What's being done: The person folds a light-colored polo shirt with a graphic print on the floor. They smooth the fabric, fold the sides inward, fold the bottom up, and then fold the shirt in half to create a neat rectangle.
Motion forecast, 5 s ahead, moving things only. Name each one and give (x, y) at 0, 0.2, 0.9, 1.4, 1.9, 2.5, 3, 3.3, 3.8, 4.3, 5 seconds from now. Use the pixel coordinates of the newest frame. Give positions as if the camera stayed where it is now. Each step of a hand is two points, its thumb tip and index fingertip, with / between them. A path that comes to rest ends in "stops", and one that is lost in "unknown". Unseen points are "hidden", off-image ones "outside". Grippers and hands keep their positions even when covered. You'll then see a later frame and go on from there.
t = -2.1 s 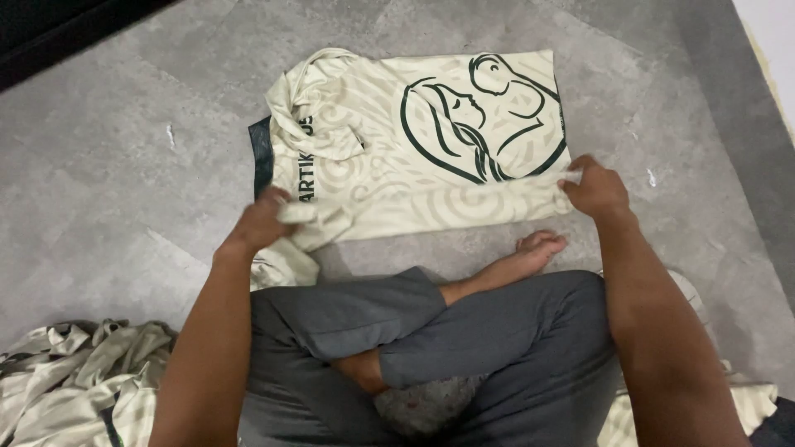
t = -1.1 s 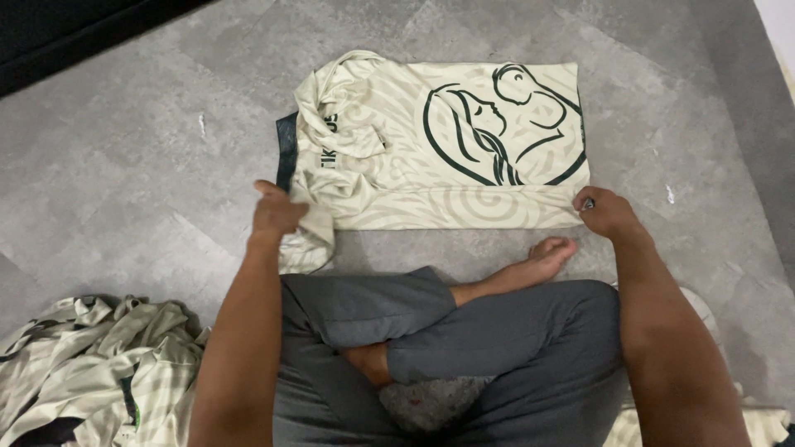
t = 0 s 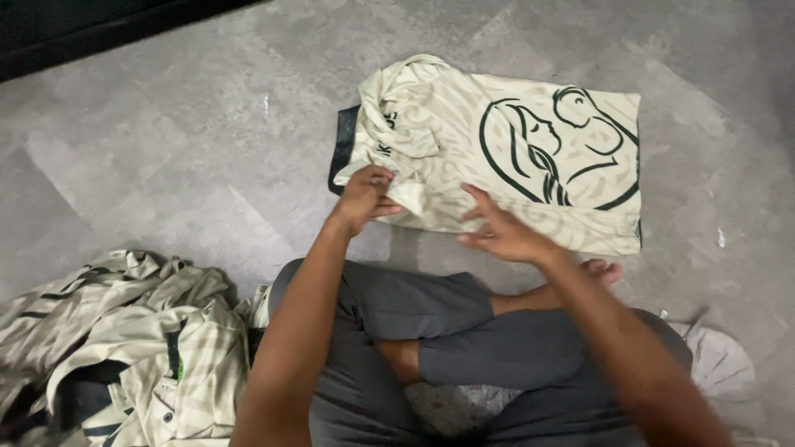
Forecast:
cream polo shirt with dark graphic print: (491, 159) (486, 162) (489, 159) (488, 160) (487, 162) (488, 164) (484, 161) (483, 161) (478, 160) (474, 158) (486, 151)
left hand: (386, 180)/(392, 175) (376, 169)/(372, 163) (339, 224)/(348, 201) (337, 214)/(339, 206) (340, 220)/(338, 211) (343, 217)/(341, 206) (340, 203)/(334, 205) (340, 201)/(336, 202) (342, 201)/(330, 202) (373, 208)/(367, 209) (384, 212)/(366, 204)
right hand: (460, 239)/(462, 183) (413, 221)/(408, 194) (444, 213)/(439, 187) (446, 216)/(436, 200) (449, 216)/(440, 198) (415, 178)/(434, 166) (419, 158)/(429, 154) (415, 150)/(424, 145) (417, 143)/(420, 133) (387, 219)/(376, 193) (503, 222)/(493, 194)

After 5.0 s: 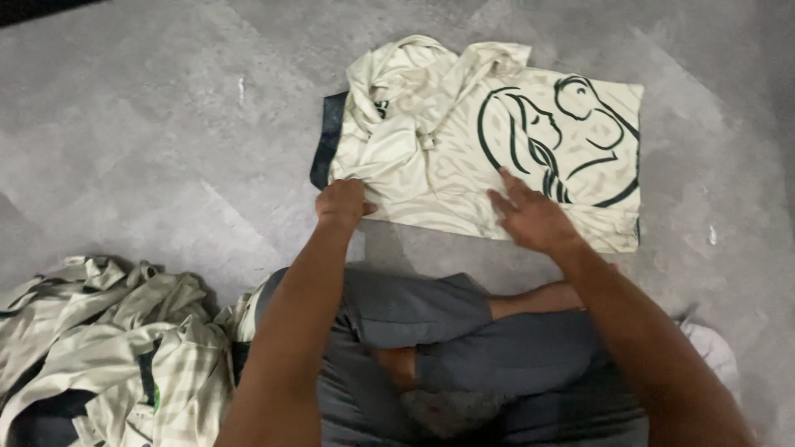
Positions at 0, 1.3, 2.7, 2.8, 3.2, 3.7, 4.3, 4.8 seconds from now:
cream polo shirt with dark graphic print: (484, 147) (499, 148) (506, 153) (507, 152) (513, 153) (505, 154) (504, 155) (508, 163)
left hand: (374, 211)/(354, 202) (515, 255)/(522, 208) (516, 249)/(505, 200) (516, 248)/(506, 200) (513, 247)/(504, 200) (504, 236)/(487, 190) (485, 221)/(456, 178) (463, 215)/(460, 199)
right hand: (500, 222)/(490, 192) (630, 231)/(642, 220) (650, 221)/(660, 209) (655, 216)/(661, 210) (623, 223)/(631, 207) (593, 243)/(604, 210) (591, 244)/(605, 211) (605, 247)/(617, 218)

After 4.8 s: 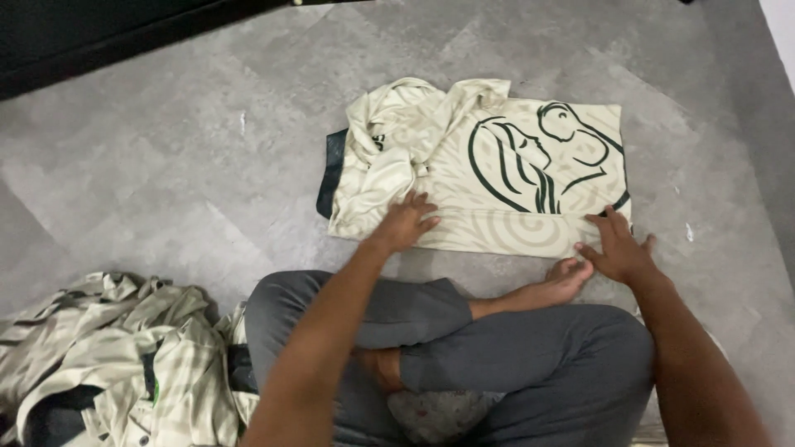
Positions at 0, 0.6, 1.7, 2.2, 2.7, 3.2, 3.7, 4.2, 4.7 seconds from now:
left hand: (438, 220)/(437, 207) (387, 225)/(381, 224) (394, 225)/(384, 225) (368, 206)/(358, 193) (358, 218)/(357, 215) (359, 228)/(358, 227) (375, 237)/(359, 224) (380, 241)/(359, 224) (425, 218)/(433, 198)
right hand: (575, 244)/(587, 218) (464, 151)/(453, 126) (509, 236)/(506, 221) (501, 221)/(506, 195) (580, 213)/(618, 189) (587, 198)/(601, 194) (627, 229)/(657, 212) (618, 226)/(636, 223) (610, 222)/(621, 219)

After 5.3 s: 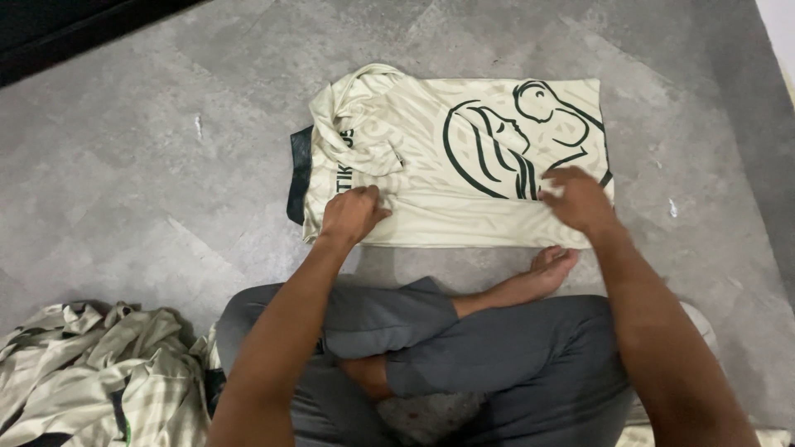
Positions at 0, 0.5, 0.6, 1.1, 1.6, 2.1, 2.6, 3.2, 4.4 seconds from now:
left hand: (383, 213)/(372, 203) (355, 235)/(340, 235) (356, 238)/(340, 236) (356, 240)/(338, 238) (355, 242)/(337, 235) (356, 241)/(337, 234) (357, 243)/(339, 233) (365, 245)/(345, 228) (372, 237)/(353, 236)
right hand: (542, 197)/(544, 180) (402, 199)/(398, 189) (400, 199)/(399, 192) (376, 238)/(361, 208) (455, 203)/(455, 191) (443, 198)/(458, 173) (444, 213)/(460, 184) (561, 211)/(563, 193) (600, 221)/(595, 219)

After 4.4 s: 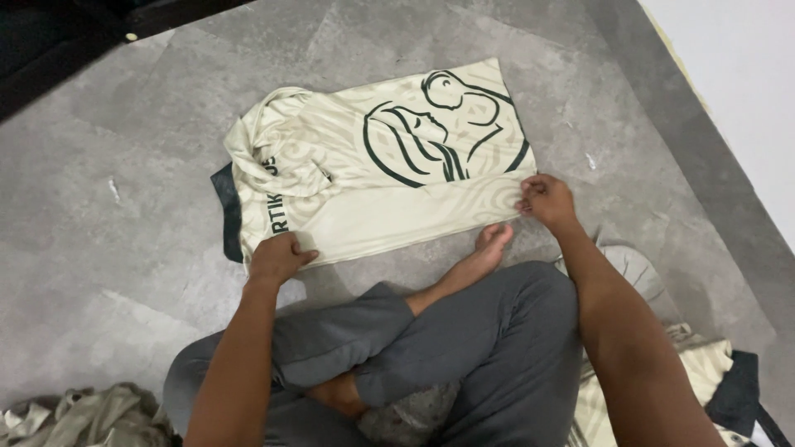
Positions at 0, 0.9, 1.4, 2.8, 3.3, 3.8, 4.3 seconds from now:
cream polo shirt with dark graphic print: (379, 168) (386, 163) (382, 165) (371, 187) (371, 187) (373, 190) (366, 191)
left hand: (315, 253)/(297, 257) (249, 273)/(237, 268) (256, 267)/(242, 278) (243, 252)/(192, 243) (232, 158)/(202, 142) (223, 130)/(224, 136) (217, 134)/(208, 123)
right hand: (528, 186)/(525, 185) (525, 181)/(544, 190) (520, 184)/(542, 174) (522, 183)/(540, 170) (485, 118)/(476, 97) (462, 81)/(456, 76) (464, 82)/(465, 79)

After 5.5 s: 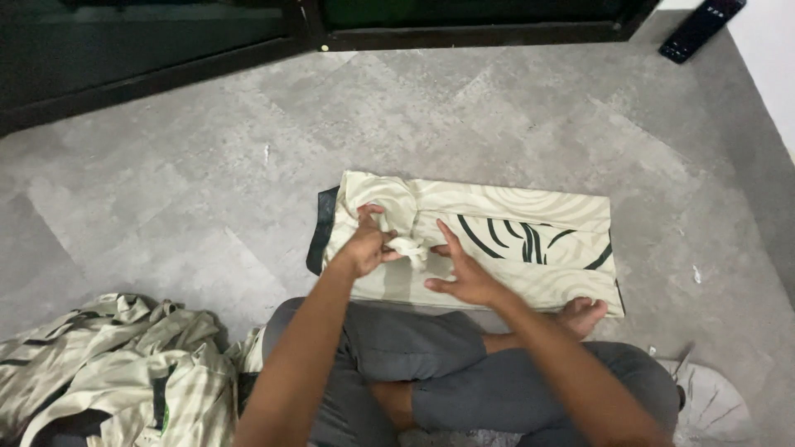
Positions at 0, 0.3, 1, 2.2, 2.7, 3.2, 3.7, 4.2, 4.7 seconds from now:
left hand: (394, 234)/(382, 211) (401, 236)/(405, 232) (361, 209)/(352, 202) (352, 192)/(358, 178) (354, 198)/(354, 183) (340, 185)/(340, 179) (351, 166)/(345, 176) (341, 175)/(332, 163) (426, 224)/(431, 194)
right hand: (423, 287)/(438, 221) (432, 263)/(436, 231) (533, 258)/(533, 238) (606, 215)/(609, 216) (614, 230)/(604, 219) (601, 222)/(600, 224) (604, 228)/(600, 218) (601, 230)/(607, 218) (502, 241)/(497, 211)

